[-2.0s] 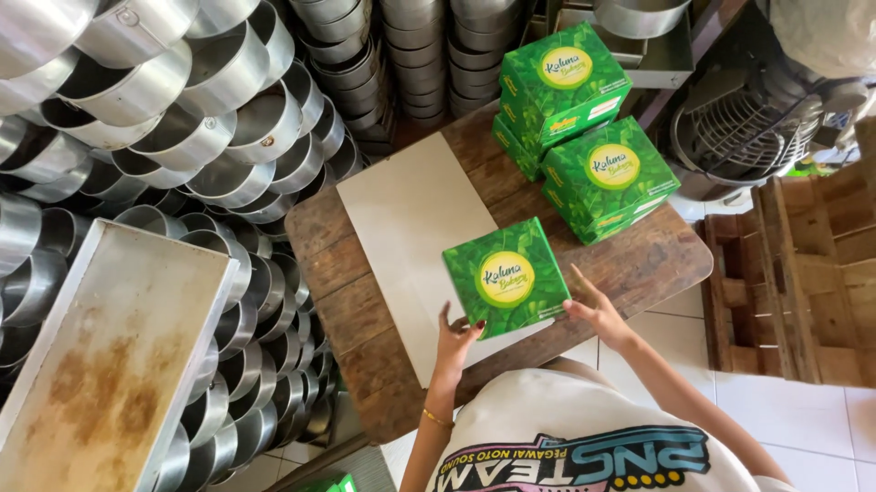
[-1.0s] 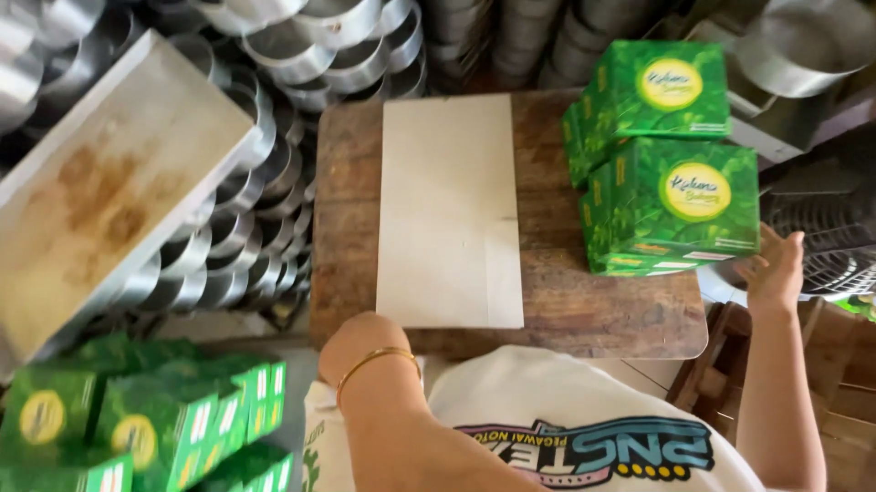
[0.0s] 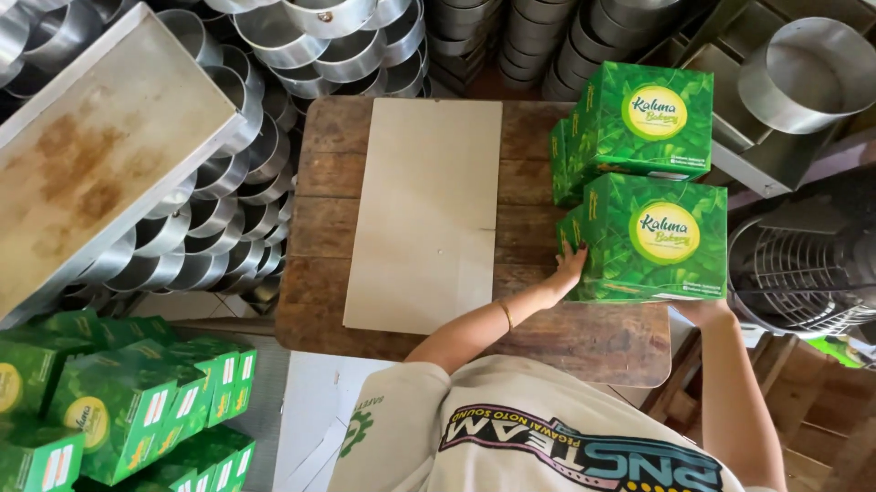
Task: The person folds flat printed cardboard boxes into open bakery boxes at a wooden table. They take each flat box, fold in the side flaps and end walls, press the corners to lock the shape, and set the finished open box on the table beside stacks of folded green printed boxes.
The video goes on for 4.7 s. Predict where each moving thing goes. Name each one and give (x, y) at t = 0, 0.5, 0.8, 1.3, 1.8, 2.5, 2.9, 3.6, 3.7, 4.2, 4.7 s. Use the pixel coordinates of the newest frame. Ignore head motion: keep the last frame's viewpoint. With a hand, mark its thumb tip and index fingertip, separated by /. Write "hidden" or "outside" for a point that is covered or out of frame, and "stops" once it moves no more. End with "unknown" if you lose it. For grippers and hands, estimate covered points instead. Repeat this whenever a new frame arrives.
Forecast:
green Kaluna Bakery box: (657, 238) (658, 222) (626, 230) stops
flat cardboard box blank: (426, 215) (426, 215) (436, 197) (428, 200) (427, 205) (426, 208) (431, 203) (432, 203) (431, 202) (430, 187) (426, 237)
left hand: (586, 249)/(582, 240) (543, 281)/(534, 252) (447, 329)/(437, 282) (439, 320)/(432, 292) (432, 319)/(426, 292) (407, 288)/(398, 279) (408, 280)/(388, 247) (409, 286)/(392, 247) (407, 287)/(391, 248) (398, 276)/(392, 254) (396, 251)/(395, 253)
right hand: (691, 254)/(665, 246) (711, 267)/(707, 280) (539, 315)/(538, 302) (452, 331)/(437, 298) (441, 318)/(432, 297) (424, 299)/(431, 283) (417, 294)/(412, 268) (414, 293)/(416, 257) (416, 292)/(416, 257) (416, 277)/(412, 259) (392, 303)/(383, 275)

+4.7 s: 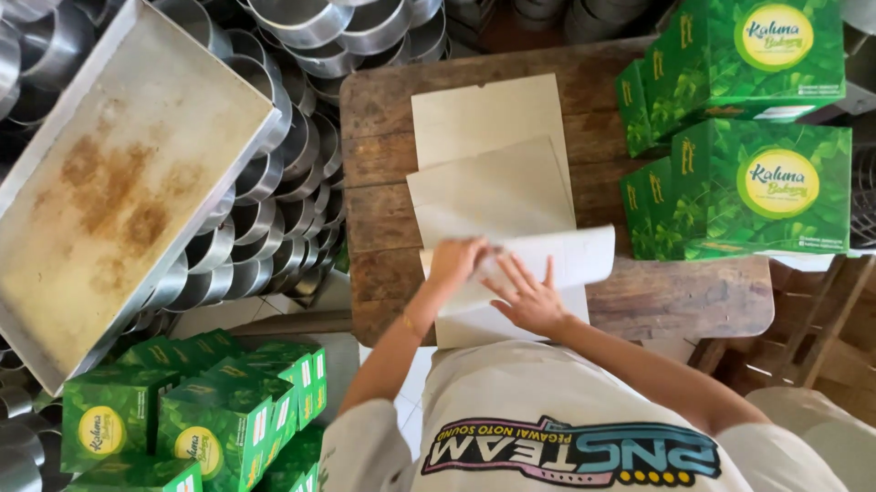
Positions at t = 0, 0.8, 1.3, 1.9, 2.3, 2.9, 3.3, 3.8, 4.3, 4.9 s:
flat cardboard box blank: (502, 225) (499, 222) (497, 220) (497, 216) (494, 213) (498, 250) (499, 260) (506, 249) (521, 216) (523, 199)
left hand: (488, 249)/(484, 251) (502, 302)/(477, 253) (506, 298)/(472, 248) (506, 301)/(469, 245) (501, 252)/(467, 217) (562, 303)/(574, 283) (432, 249)/(417, 223) (397, 228)/(387, 220) (354, 232)/(337, 213) (372, 246)/(368, 241)
right hand: (493, 304)/(481, 277) (511, 303)/(488, 264) (518, 292)/(505, 259) (517, 294)/(503, 257) (528, 281)/(555, 248) (557, 282)/(537, 285) (622, 283)/(587, 274) (595, 287)/(596, 276) (589, 292)/(593, 283) (578, 283)/(619, 252)

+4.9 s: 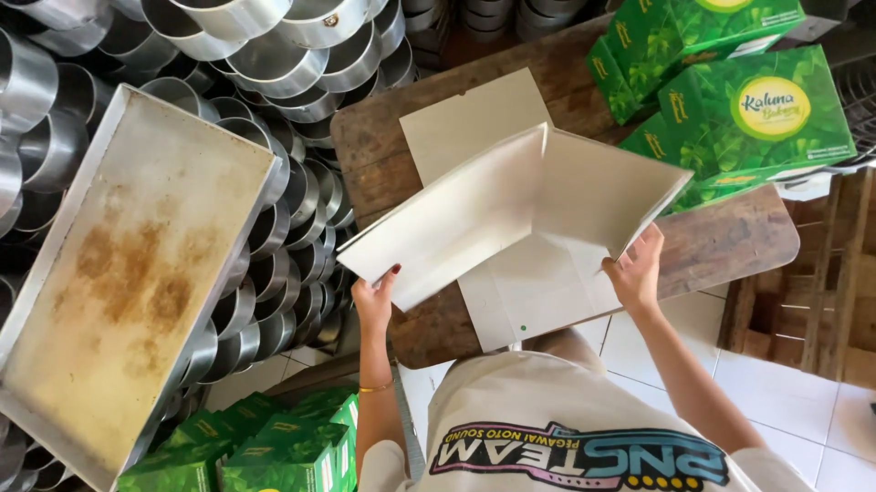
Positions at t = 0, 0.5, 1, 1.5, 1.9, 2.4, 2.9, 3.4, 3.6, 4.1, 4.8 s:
flat cardboard box blank: (534, 191) (538, 190) (556, 197) (535, 266) (534, 247) (537, 232) (541, 212) (543, 243) (549, 239) (532, 243) (444, 261)
left hand: (395, 271)/(389, 266) (385, 277)/(383, 283) (396, 279)/(393, 279) (361, 288)/(361, 282) (360, 293)/(363, 284) (366, 300)/(364, 291) (376, 291)/(372, 290) (427, 271)/(412, 264) (495, 272)/(492, 259) (516, 269)/(512, 241) (495, 296)/(491, 279)
right hand: (606, 260)/(639, 221) (614, 253)/(615, 245) (642, 236)/(647, 231) (648, 276)/(638, 265) (646, 266)/(638, 254) (647, 269)/(654, 259) (660, 260)/(664, 251) (676, 221)/(650, 222) (667, 223)/(640, 216) (598, 242)/(581, 239) (500, 272)/(490, 238)

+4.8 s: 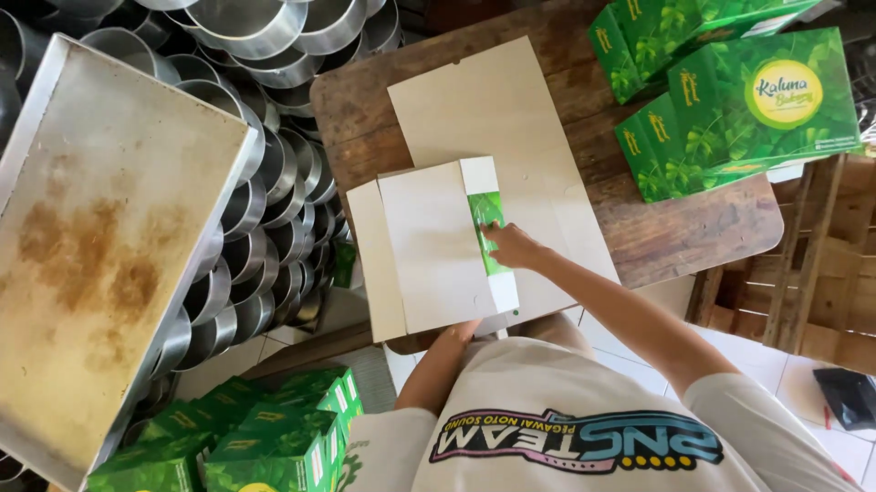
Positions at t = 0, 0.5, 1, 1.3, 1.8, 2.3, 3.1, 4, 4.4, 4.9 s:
flat cardboard box blank: (435, 246) (436, 238) (437, 240) (435, 240) (444, 234) (483, 221) (521, 220) (531, 175) (522, 209) (523, 223)
left hand: (489, 283)/(485, 265) (431, 313)/(429, 306) (434, 311)/(427, 307) (434, 309)/(429, 304) (422, 297)/(438, 281) (489, 306)/(485, 283) (398, 216)/(364, 200) (362, 250)/(362, 244) (378, 233)/(377, 238) (408, 235)/(396, 229)
right hand: (493, 257)/(482, 222) (496, 263)/(495, 230) (511, 262)/(497, 207) (511, 261)/(494, 204) (501, 254)/(502, 204) (534, 208)/(531, 212) (639, 229)/(639, 212) (635, 236)/(641, 226) (673, 206)/(675, 199) (632, 207)/(641, 208)

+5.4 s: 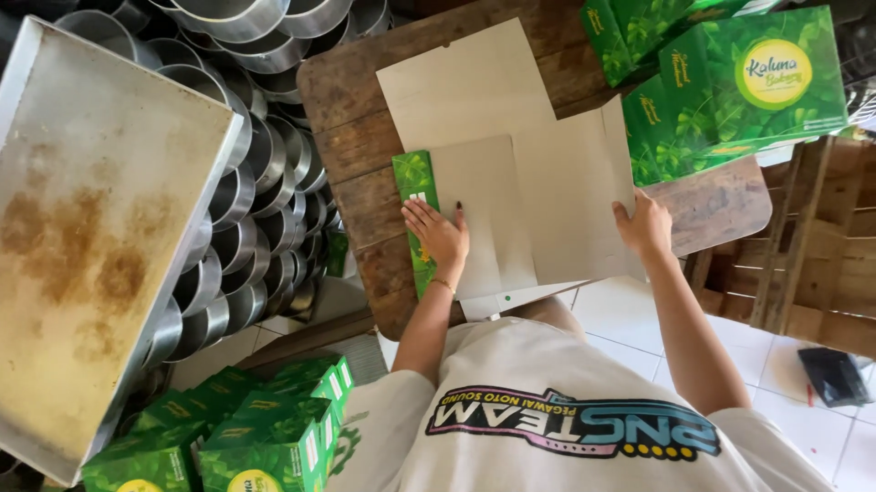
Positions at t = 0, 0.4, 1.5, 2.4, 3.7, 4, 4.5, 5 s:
flat cardboard box blank: (520, 209) (519, 211) (510, 216) (471, 165) (582, 49) (586, 87) (472, 190) (467, 191)
flat cardboard box blank: hidden hidden hidden hidden (472, 184) (501, 228) (517, 91) (517, 91)
left hand: (457, 209)/(414, 199) (441, 225)/(411, 201) (395, 231)/(383, 208) (466, 303)/(470, 306) (509, 274)/(504, 270) (529, 251)/(559, 264) (535, 283)/(512, 264) (498, 280)/(495, 271)
right hand: (617, 203)/(629, 189) (627, 350)/(533, 328) (603, 243)/(600, 241) (571, 246)/(531, 233) (706, 93)/(697, 84) (726, 123)/(690, 153) (606, 251)/(580, 243) (581, 238)/(557, 206)

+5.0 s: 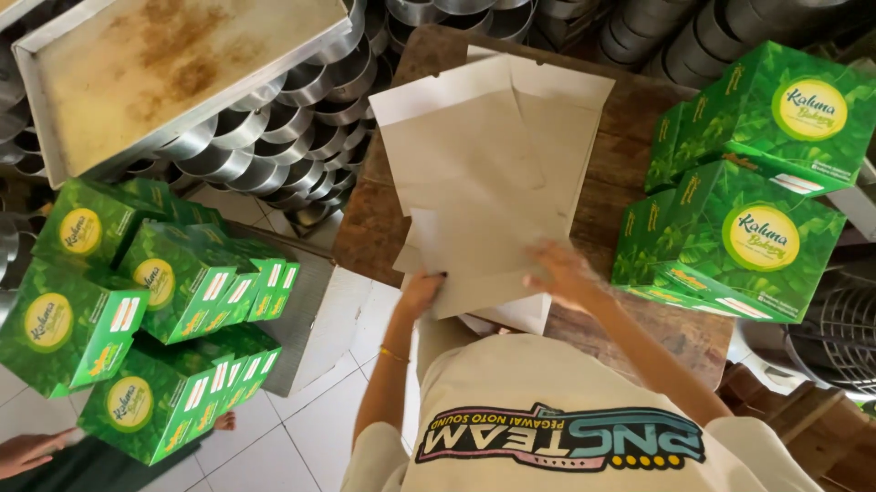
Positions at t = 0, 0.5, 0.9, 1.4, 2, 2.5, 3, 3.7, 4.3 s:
flat cardboard box blank: (468, 191) (471, 197) (473, 179) (469, 177) (462, 179) (464, 178) (465, 178) (469, 180) (483, 173)
left hand: (443, 278)/(448, 272) (414, 268)/(414, 239) (409, 238)/(414, 232) (466, 239)/(438, 215) (427, 247)/(434, 203) (428, 253)/(431, 197) (426, 263)/(433, 198) (411, 285)/(382, 253) (481, 286)/(449, 260)
right hand: (525, 290)/(526, 252) (520, 284)/(538, 268) (516, 245)/(540, 235) (465, 253)/(486, 228) (484, 248)/(483, 223) (483, 250)/(485, 207) (485, 279)/(486, 206) (492, 290)/(518, 266) (509, 273)/(516, 262)

